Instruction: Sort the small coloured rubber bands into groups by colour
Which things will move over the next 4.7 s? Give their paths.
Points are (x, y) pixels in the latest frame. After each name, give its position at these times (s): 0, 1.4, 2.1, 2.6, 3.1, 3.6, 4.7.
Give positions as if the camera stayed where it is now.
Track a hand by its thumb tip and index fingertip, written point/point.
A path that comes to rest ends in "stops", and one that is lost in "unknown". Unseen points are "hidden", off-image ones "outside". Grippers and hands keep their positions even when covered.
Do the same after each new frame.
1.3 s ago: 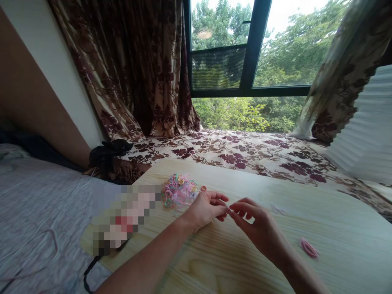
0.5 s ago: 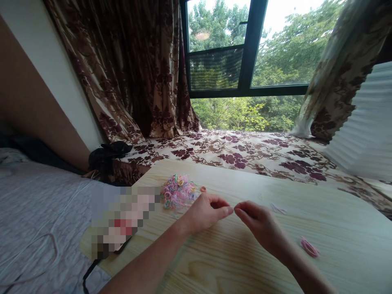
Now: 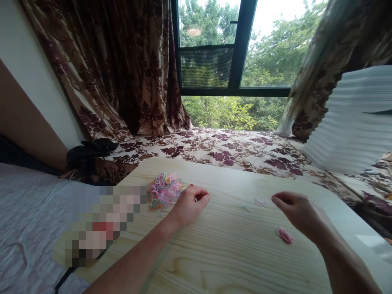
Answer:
thin pink rubber band: (271, 198) (284, 226) (284, 226) (284, 226) (284, 226) (284, 226) hidden
thick pink rubber band: hidden (188, 218) (192, 214) (195, 212) (204, 201) (210, 211) (269, 215)
left hand: (209, 196)/(212, 200) (205, 191)/(205, 196) (194, 210)/(193, 209) (194, 207)/(196, 210) (205, 200)/(202, 204) (216, 203)/(211, 206) (208, 198)/(207, 202)

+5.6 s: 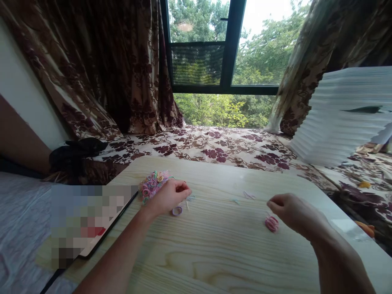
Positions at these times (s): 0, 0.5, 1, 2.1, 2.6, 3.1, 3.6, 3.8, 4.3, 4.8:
thick purple rubber band: (177, 211) (177, 211) (182, 206) (201, 203) (228, 195) (256, 196) stops
thin teal rubber band: (190, 199) (190, 199) (190, 199) (190, 199) (190, 199) (190, 199) (190, 199) (190, 199) (191, 202) (204, 198)
left hand: (192, 191)/(190, 196) (178, 203)/(182, 204) (178, 202)/(180, 205) (204, 200)/(201, 199) (202, 197)/(201, 197) (191, 191)/(191, 194) (183, 190)/(187, 194) (187, 193)/(190, 194) (188, 195)/(190, 199) (202, 200)/(204, 200)
right hand: (269, 204)/(268, 211) (209, 212)/(208, 222) (208, 212)/(207, 223) (206, 199)/(205, 207) (231, 192)/(229, 197) (260, 193)/(258, 198) (229, 191)/(227, 192) (211, 202)/(209, 205) (209, 204)/(206, 208) (210, 197)/(205, 196)

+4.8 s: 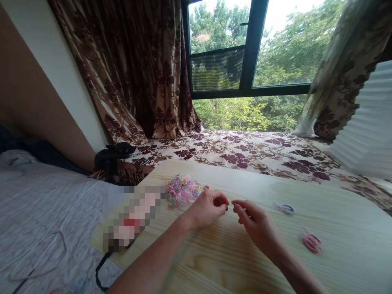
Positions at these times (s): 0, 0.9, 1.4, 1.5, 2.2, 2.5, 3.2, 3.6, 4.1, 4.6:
thin teal rubber band: (229, 205) (270, 210) (267, 213) stops
thin lilac rubber band: hidden hidden hidden hidden (229, 205) (231, 207) (233, 208) (246, 205) (281, 206) (278, 206)
left hand: (227, 207)/(229, 207) (227, 205)/(230, 204) (228, 205)/(231, 201) (229, 206)/(232, 202) (234, 207)/(230, 202) (236, 208)/(230, 202) (236, 209)/(231, 204) (228, 204)/(228, 206) (215, 196)/(217, 199) (205, 195)/(207, 199)
right hand: (236, 204)/(229, 203) (273, 205)/(273, 213) (274, 204)/(275, 213) (267, 200)/(265, 204) (235, 207)/(231, 207) (234, 208)/(231, 211) (235, 208)/(235, 216) (248, 203)/(247, 210) (284, 204)/(283, 210) (281, 202)/(281, 207)

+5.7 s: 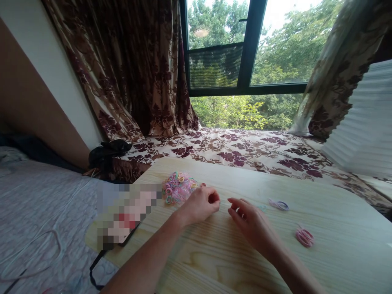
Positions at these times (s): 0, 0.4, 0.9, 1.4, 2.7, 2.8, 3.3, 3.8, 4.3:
thin teal rubber band: (221, 203) (227, 204) (263, 202) (264, 208) hidden hidden hidden (262, 208) (262, 208)
thin yellow rubber band: (210, 211) (210, 211) (210, 211) (210, 211) (212, 213) (216, 212) (225, 208) (264, 191) (261, 192)
left hand: (218, 201)/(219, 204) (224, 206)/(224, 206) (214, 197)/(216, 198) (205, 196)/(207, 199) (210, 206)/(212, 209) (214, 205)/(216, 208) (222, 209)/(223, 210) (212, 194)/(214, 198) (202, 192)/(204, 196)
right hand: (230, 207)/(225, 203) (231, 205)/(227, 208) (263, 199)/(261, 205) (269, 204)/(268, 212) (232, 208)/(229, 212) (231, 208)/(227, 210) (230, 208)/(226, 212) (266, 190)/(264, 193) (264, 191)/(263, 193)

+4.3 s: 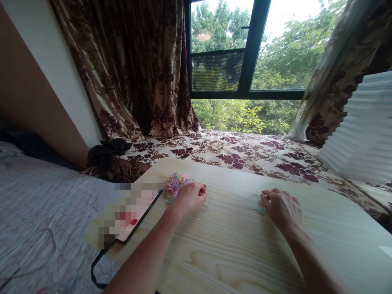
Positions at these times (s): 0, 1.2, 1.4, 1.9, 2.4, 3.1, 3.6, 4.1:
thin lilac rubber band: (205, 206) (207, 204) (209, 201) (222, 202) (226, 206) (242, 203) (277, 206) (272, 205)
left hand: (203, 193)/(205, 197) (206, 201)/(206, 205) (206, 198)/(207, 203) (221, 204)/(222, 203) (224, 209)/(225, 208) (223, 208)/(224, 206) (223, 209)/(224, 206) (220, 205)/(223, 202)
right hand: (263, 194)/(261, 195) (234, 206)/(230, 208) (235, 205)/(230, 209) (231, 204)/(225, 205) (229, 207)/(226, 213) (246, 201)/(243, 207) (279, 203)/(277, 207) (269, 195)/(267, 201)

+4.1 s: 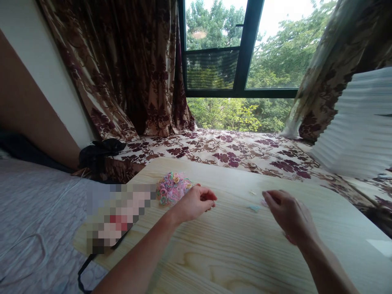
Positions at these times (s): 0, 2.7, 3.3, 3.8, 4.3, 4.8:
thin yellow rubber band: (253, 193) (253, 193) (253, 193) (253, 193) (252, 190) (246, 181)
right hand: (263, 193)/(261, 198) (225, 211)/(228, 222) (225, 213)/(225, 222) (228, 210)/(226, 218) (255, 194)/(251, 190) (257, 184)/(252, 183)

